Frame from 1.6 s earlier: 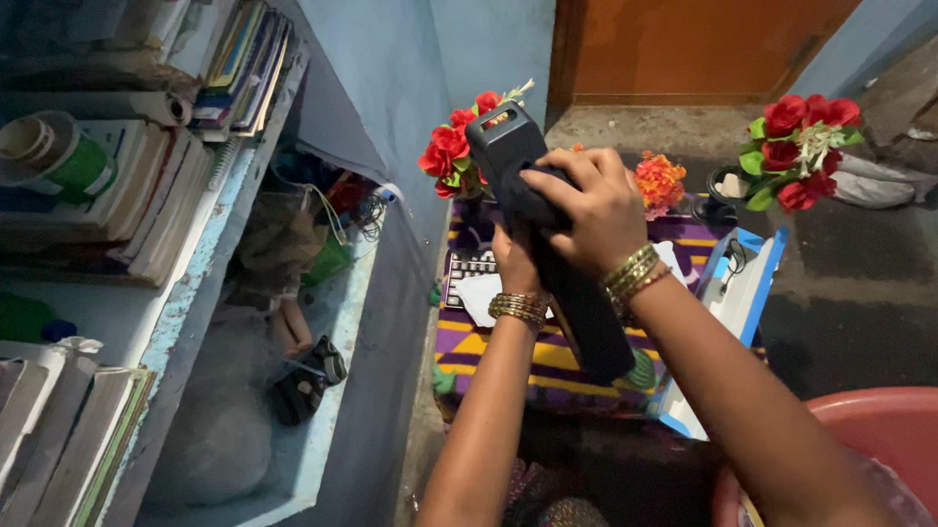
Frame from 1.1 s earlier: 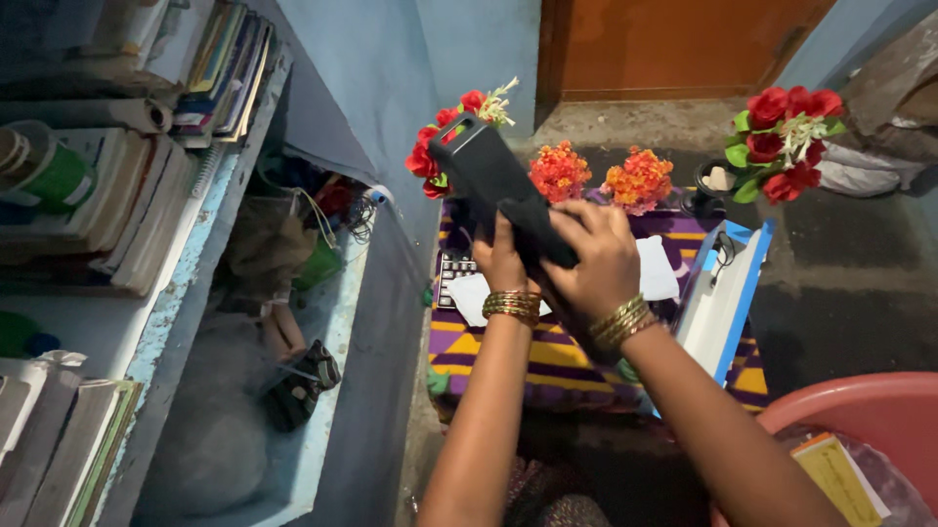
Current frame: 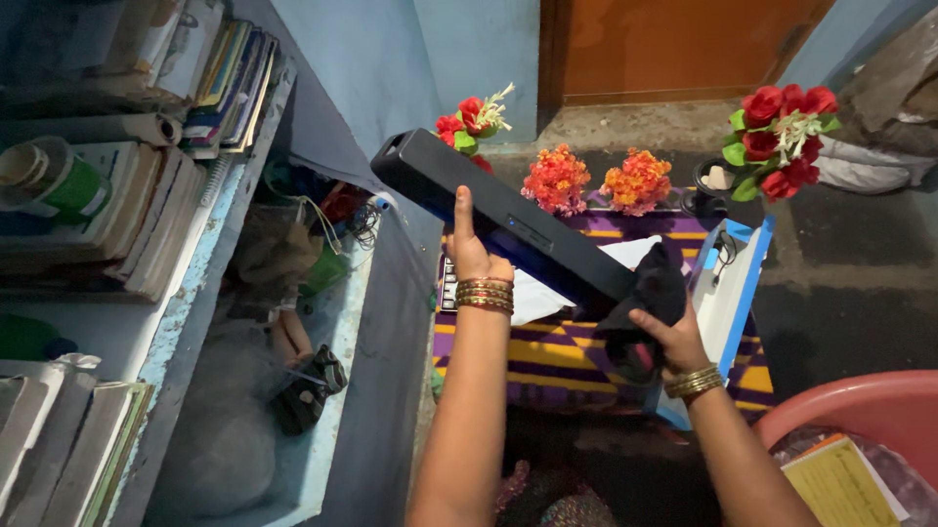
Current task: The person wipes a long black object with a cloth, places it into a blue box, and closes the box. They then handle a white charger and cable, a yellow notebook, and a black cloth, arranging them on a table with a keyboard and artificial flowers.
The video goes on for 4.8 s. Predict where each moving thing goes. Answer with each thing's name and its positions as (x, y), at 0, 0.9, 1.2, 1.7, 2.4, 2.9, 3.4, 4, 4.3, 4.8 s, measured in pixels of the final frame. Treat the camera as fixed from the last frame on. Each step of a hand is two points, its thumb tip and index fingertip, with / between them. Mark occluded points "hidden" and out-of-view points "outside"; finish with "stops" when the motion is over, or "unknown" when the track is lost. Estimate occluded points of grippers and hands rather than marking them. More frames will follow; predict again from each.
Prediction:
long black and blue soundbar: (525, 234) (536, 248) (524, 232) (550, 262) (588, 241) (548, 251) (536, 229) (556, 246) (537, 245) (537, 233)
black cloth: (645, 307) (640, 305) (566, 274) (563, 221) (650, 183) (578, 235) (548, 308) (567, 329) (570, 339) (632, 336)
left hand: (462, 191)/(472, 183) (465, 214)/(477, 192) (481, 217)/(501, 200) (520, 229)/(516, 172) (579, 268)/(571, 191) (504, 203)/(532, 199) (500, 195)/(495, 169) (535, 206)/(508, 176) (487, 195)/(474, 178) (450, 176)/(464, 169)
right hand: (634, 315)/(653, 276) (661, 284)/(701, 267) (564, 294)/(588, 253) (543, 229)/(548, 192) (656, 154)/(633, 107) (571, 245)/(586, 200) (541, 324)/(548, 270) (558, 316)/(565, 296) (570, 335)/(581, 303) (627, 347)/(659, 293)

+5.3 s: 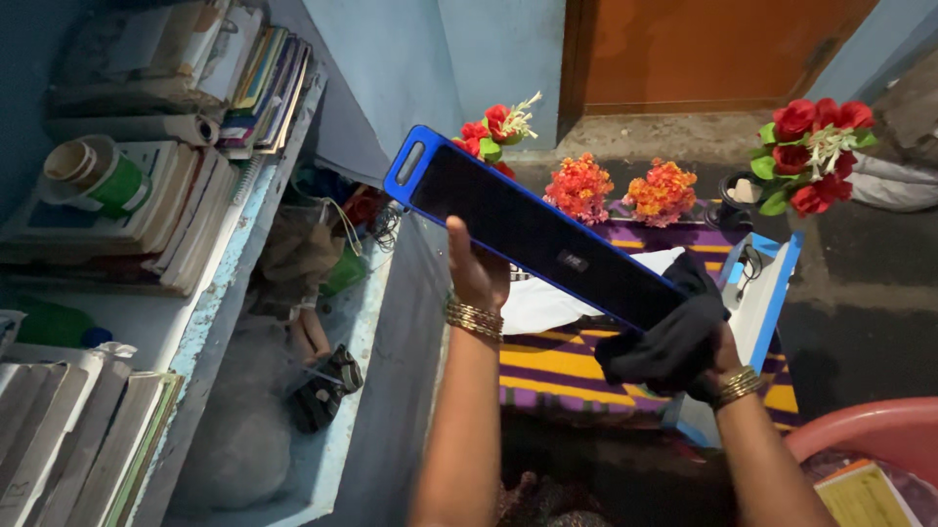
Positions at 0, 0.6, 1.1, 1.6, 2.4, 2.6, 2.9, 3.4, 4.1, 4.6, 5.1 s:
long black and blue soundbar: (550, 246) (548, 269) (537, 255) (523, 257) (504, 256) (510, 265) (529, 267) (645, 257) (816, 355) (783, 371) (751, 370)
black cloth: (671, 337) (619, 309) (587, 274) (575, 286) (612, 341) (592, 347) (629, 363) stops
white protective sleeve: (550, 305) (550, 305) (550, 305) (550, 305) (550, 305) (550, 305) (550, 305) (550, 305) (535, 306) (531, 301) (522, 306)
left hand: (449, 221)/(475, 184) (454, 264)/(494, 243) (524, 274)/(537, 230) (509, 284)/(519, 227) (382, 292)/(394, 243) (372, 293)/(395, 244) (394, 285)/(416, 233) (519, 205)/(577, 183) (662, 315)/(657, 300) (621, 301)/(635, 288) (601, 285)/(616, 262)
right hand: (714, 307)/(682, 306) (626, 308)/(647, 274) (590, 287)/(601, 221) (578, 290)/(588, 238) (604, 351)/(636, 315) (593, 353)/(604, 322) (746, 280)/(662, 263) (798, 339)/(767, 311) outside/(926, 459) (908, 482)/(891, 455) (876, 462)/(870, 439)

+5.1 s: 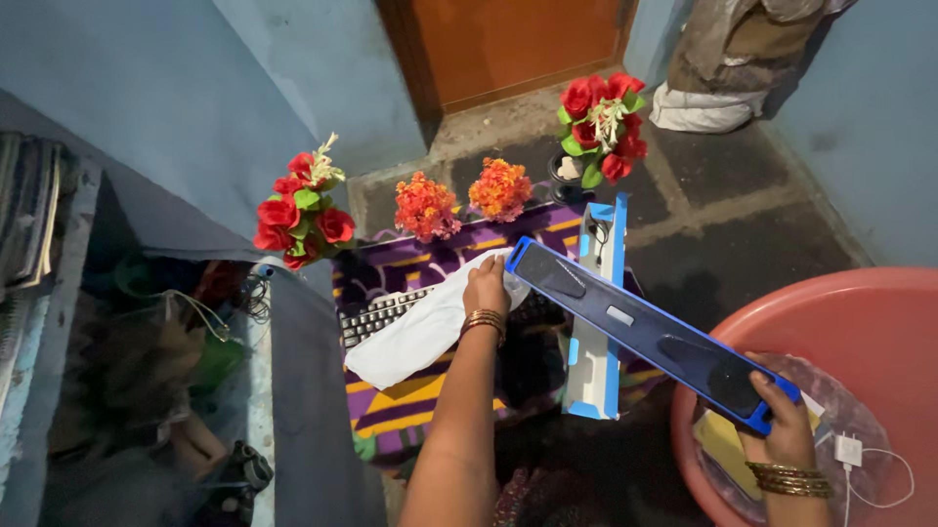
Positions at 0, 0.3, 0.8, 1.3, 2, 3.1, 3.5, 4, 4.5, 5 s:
long black and blue soundbar: (639, 325) (633, 331) (600, 317) (596, 313) (533, 239) (511, 221) hidden hidden hidden hidden
white protective sleeve: (428, 325) (424, 317) (433, 307) (447, 291) (511, 241) (499, 244) (507, 249) (514, 254) (516, 280) (514, 311)
left hand: (494, 283)/(501, 257) (492, 288)/(507, 253) (514, 291)/(526, 256) (565, 314)/(578, 257) (522, 264)/(515, 205) (493, 229)/(473, 166) (489, 235)/(468, 190) (518, 267)/(502, 227) (511, 245)/(520, 243) (514, 258)/(523, 270)
right hand: (756, 378)/(748, 357) (747, 372)/(741, 353) (698, 337)/(694, 317) (645, 309)/(640, 289) (522, 255)/(535, 210) (493, 259)/(506, 208) (522, 236)/(540, 200) (516, 244)/(525, 212) (527, 239)/(533, 219) (527, 243)/(523, 201)

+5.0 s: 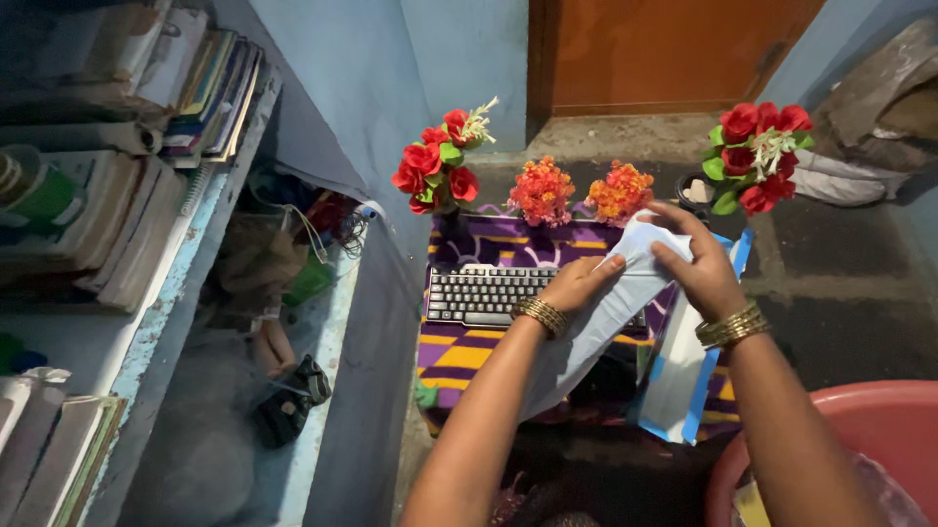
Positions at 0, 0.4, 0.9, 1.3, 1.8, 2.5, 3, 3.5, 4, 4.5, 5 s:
white protective sleeve: (601, 315) (594, 321) (608, 323) (641, 316) (754, 274) (748, 285) (732, 288) (727, 288) (730, 289) (735, 279) (698, 291)
long blue cardboard box: (686, 344) (686, 344) (686, 344) (686, 344) (662, 331) (671, 336) (670, 328) (674, 323) (659, 329) (674, 334) (711, 342)
left hand: (617, 263)/(616, 277) (608, 253)/(601, 280) (607, 241)/(619, 257) (620, 250)/(619, 262) (635, 384)/(608, 351) (632, 404)/(646, 376) (634, 398)/(642, 361) (679, 438)/(649, 429) (664, 451)/(635, 442) (642, 451)/(650, 445) (642, 451)/(649, 445)
right hand: (653, 250)/(653, 208) (596, 315)/(644, 288) (581, 351)/(651, 307) (614, 334)/(687, 291) (703, 304)/(811, 276) (699, 313)/(785, 287) (689, 317)/(765, 294) (686, 317)/(756, 292) (686, 312)/(760, 288) (693, 308)/(764, 277) (665, 324)/(723, 279)

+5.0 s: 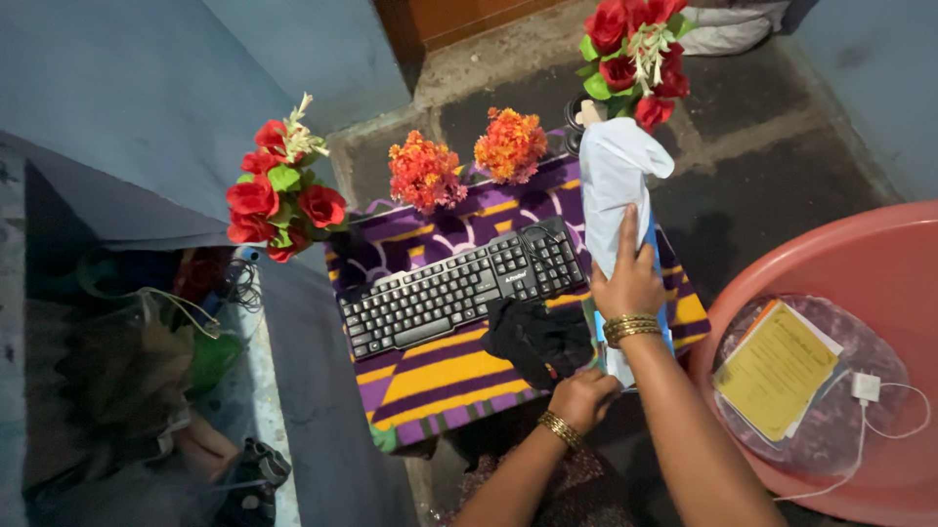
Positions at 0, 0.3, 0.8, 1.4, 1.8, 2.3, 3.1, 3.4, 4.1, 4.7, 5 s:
white protective sleeve: (616, 227) (615, 227) (634, 244) (622, 249) (615, 239) (613, 244) (630, 258) (636, 269) (644, 289) (644, 320) (648, 333)
long blue cardboard box: (645, 271) (653, 266) (637, 301) (653, 308) (649, 296) (653, 296) (667, 308) (667, 308) (667, 308) (650, 315) (644, 307)
left hand: (608, 399)/(613, 392) (617, 401)/(615, 391) (581, 307)/(580, 292) (571, 213)/(567, 188) (569, 219)/(563, 203) (552, 201)/(550, 203) (603, 245)/(596, 211) (614, 272)/(604, 237) (636, 358)/(641, 311) (633, 351)/(635, 310) (659, 390)/(648, 330)
right hand: (594, 269)/(636, 208) (597, 267)/(632, 212) (619, 288)/(664, 234) (619, 315)/(643, 262) (620, 312)/(638, 257) (616, 313)/(622, 258) (628, 319)/(633, 291) (626, 329)/(634, 291) (650, 353)/(651, 308) (715, 393)/(713, 341) (700, 396)/(701, 346)

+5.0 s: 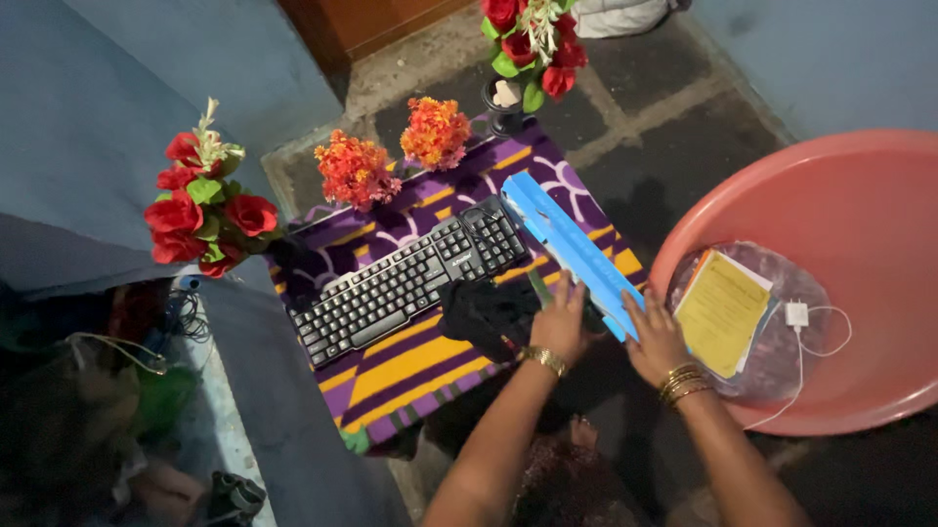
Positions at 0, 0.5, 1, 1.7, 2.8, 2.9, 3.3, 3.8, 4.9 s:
white protective sleeve: (574, 277) (579, 298) (579, 298) (579, 298) hidden hidden hidden hidden hidden
long blue cardboard box: (577, 261) (581, 268) (576, 281) (572, 277) (568, 265) (568, 264) (567, 267) (574, 273) (581, 292)
left hand: (592, 335)/(580, 279) (632, 364)/(622, 335) (642, 395)/(627, 379) (608, 364)/(586, 335) (602, 354)/(587, 329) (604, 351)/(588, 327) (594, 336)/(575, 317) (590, 322)/(573, 299) (549, 274)/(527, 246)
right hand: (629, 338)/(628, 289) (632, 342)/(627, 292) (618, 349)/(613, 301) (611, 357)/(614, 310) (619, 360)/(613, 322) (620, 360)/(611, 322) (619, 362)/(609, 324) (622, 360)/(615, 326) (615, 362)/(618, 339)

